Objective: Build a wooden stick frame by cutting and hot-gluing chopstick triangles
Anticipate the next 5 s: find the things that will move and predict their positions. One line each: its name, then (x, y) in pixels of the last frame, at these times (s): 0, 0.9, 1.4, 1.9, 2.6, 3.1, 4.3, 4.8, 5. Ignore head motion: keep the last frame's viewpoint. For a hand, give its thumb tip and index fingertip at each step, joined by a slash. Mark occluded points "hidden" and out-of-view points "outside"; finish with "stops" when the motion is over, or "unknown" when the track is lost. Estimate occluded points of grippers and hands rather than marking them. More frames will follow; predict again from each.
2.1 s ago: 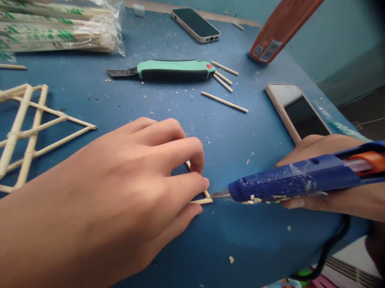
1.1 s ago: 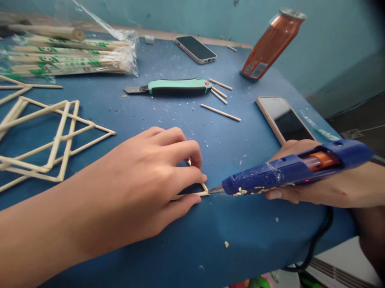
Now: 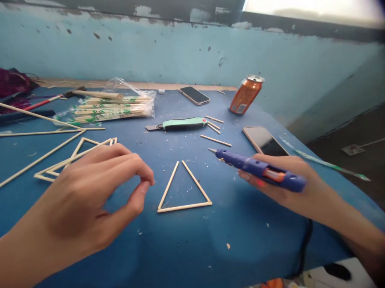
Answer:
blue hot glue gun: (260, 169) (224, 171) (228, 182) stops
left hand: (141, 184)/(148, 187) (121, 209)/(119, 217) unknown
right hand: (242, 179)/(243, 176) (252, 180)/(230, 163) (259, 250)/(236, 264) (180, 219)/(176, 212) (171, 204)/(170, 204) (171, 207)/(168, 210) (175, 203)/(174, 209) (213, 211)/(216, 216) (231, 243)/(233, 248)

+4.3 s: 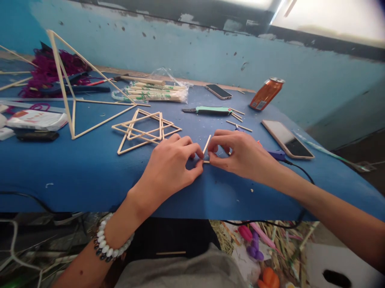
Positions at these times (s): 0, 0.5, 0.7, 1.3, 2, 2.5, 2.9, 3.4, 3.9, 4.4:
left hand: (199, 160)/(200, 159) (200, 160)/(199, 157) (204, 159)/(205, 155) (250, 197)/(257, 200) (246, 212)/(259, 218) (201, 159)/(205, 158) (202, 158)/(207, 155) (201, 158)/(202, 158) (199, 159)/(200, 158) (198, 161)/(202, 160)
right hand: (213, 155)/(212, 159) (250, 151)/(251, 155) (262, 170)/(262, 176) (254, 192)/(249, 203) (253, 212)/(247, 214) (283, 221)/(280, 228) (261, 188)/(256, 187) (253, 182)/(247, 182) stops

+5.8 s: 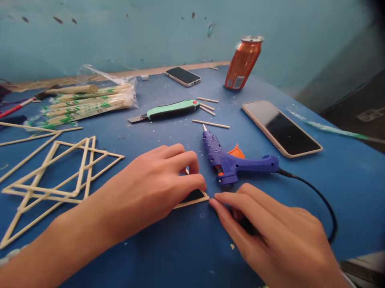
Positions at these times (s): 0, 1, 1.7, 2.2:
small chopstick triangle: (191, 190) (196, 190) (171, 186) (171, 186)
left hand: (194, 183)/(196, 191) (201, 184)/(202, 195) (143, 193)/(142, 169) (117, 195)/(142, 179)

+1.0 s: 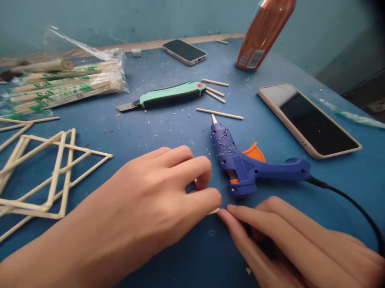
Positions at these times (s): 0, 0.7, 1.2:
small chopstick triangle: (202, 200) (170, 194) (170, 194)
left hand: (210, 198)/(210, 208) (132, 213)/(130, 179) (91, 227)/(131, 193)

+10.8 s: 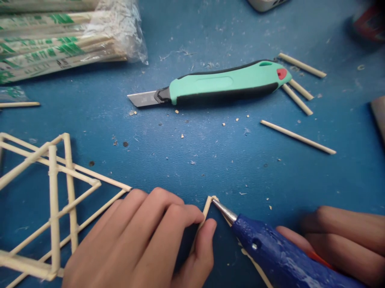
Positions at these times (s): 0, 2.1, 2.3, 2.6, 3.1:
small chopstick triangle: hidden hidden (221, 256) (221, 274) (226, 282)

